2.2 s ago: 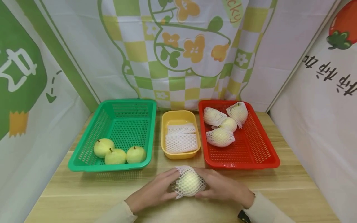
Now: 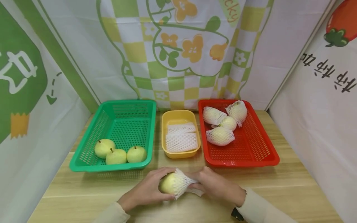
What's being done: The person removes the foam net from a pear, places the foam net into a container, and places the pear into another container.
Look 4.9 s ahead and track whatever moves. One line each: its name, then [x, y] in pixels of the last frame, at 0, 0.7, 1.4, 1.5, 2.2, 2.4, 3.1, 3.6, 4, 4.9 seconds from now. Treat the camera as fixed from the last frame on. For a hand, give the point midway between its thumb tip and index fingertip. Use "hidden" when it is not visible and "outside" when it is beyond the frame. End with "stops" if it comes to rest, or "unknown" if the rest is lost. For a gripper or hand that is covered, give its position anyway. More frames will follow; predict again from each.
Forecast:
white foam net: [185, 184] [196, 166] [182, 122] [180, 119] [179, 123] [179, 124] [177, 130] [182, 127] stops
right hand: [180, 181] [195, 163] [180, 122] [177, 119] [174, 119] [174, 121] [170, 130] [181, 115] [192, 139] [194, 156]

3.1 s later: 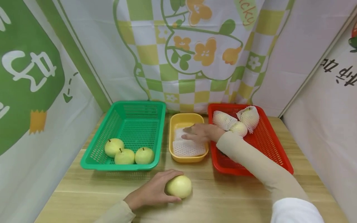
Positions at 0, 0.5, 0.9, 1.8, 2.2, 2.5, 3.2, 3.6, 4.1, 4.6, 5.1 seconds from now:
yellow pear: [179, 187] [179, 186] [180, 187] [180, 187] [174, 187] [152, 151] [134, 137] [136, 142] stops
left hand: [178, 184] [178, 184] [179, 185] [180, 185] [173, 184] [151, 152] [134, 139] [135, 142] [136, 142] [135, 127] [151, 146]
right hand: [178, 132] [191, 119] [201, 143] [202, 160] stops

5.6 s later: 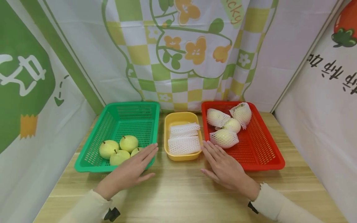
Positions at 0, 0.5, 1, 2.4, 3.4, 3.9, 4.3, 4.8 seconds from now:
yellow pear: [225, 138] [225, 138] [224, 139] [223, 138] [199, 167] [189, 182] [186, 184] [186, 184]
white foam net: [224, 138] [224, 138] [220, 139] [220, 139] [194, 168] [184, 183] stops
left hand: [152, 159] [153, 160] [153, 160] [153, 160] [153, 160] [153, 160] [152, 160] [161, 189]
right hand: [196, 157] [198, 156] [211, 137] [215, 137] [192, 163] [181, 179] stops

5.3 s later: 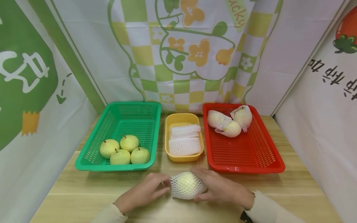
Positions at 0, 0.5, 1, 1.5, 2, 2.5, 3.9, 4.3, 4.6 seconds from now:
yellow pear: [188, 185] [188, 184] [187, 185] [184, 184] [176, 182] [176, 184] [169, 183] stops
white foam net: [186, 185] [188, 186] [187, 186] [187, 185] [186, 183] [187, 185] [193, 131] [184, 120] [183, 123]
left hand: [167, 186] [173, 182] [177, 180] [177, 180] [172, 179] [174, 181] [168, 180] stops
right hand: [187, 181] [187, 181] [183, 182] [184, 183] [187, 184] [184, 180] [191, 128] [182, 115] unknown

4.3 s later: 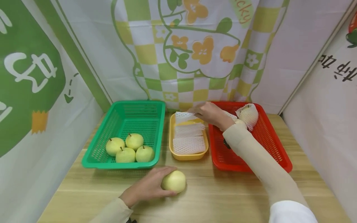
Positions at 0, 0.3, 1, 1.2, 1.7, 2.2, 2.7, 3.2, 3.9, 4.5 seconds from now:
yellow pear: [174, 181] [174, 182] [174, 181] [174, 181] [174, 181] [174, 181] [174, 181] [175, 183] [146, 134] [149, 134]
white foam net: [187, 118] [187, 121] [185, 127] [188, 125] stops
left hand: [172, 178] [173, 178] [173, 178] [173, 178] [173, 178] [173, 178] [173, 178] [173, 179] [146, 135] [148, 135]

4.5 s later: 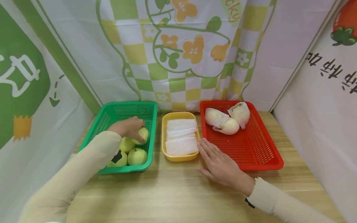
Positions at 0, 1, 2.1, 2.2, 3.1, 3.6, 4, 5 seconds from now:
pear in white foam net: [215, 117] [215, 117] [215, 117] [215, 117] [215, 117] [211, 117] [211, 117] [209, 109]
left hand: [141, 137] [141, 126] [149, 160] stops
right hand: [193, 156] [192, 156] [192, 156] [192, 156] [205, 114] [206, 119] [206, 120] [204, 110]

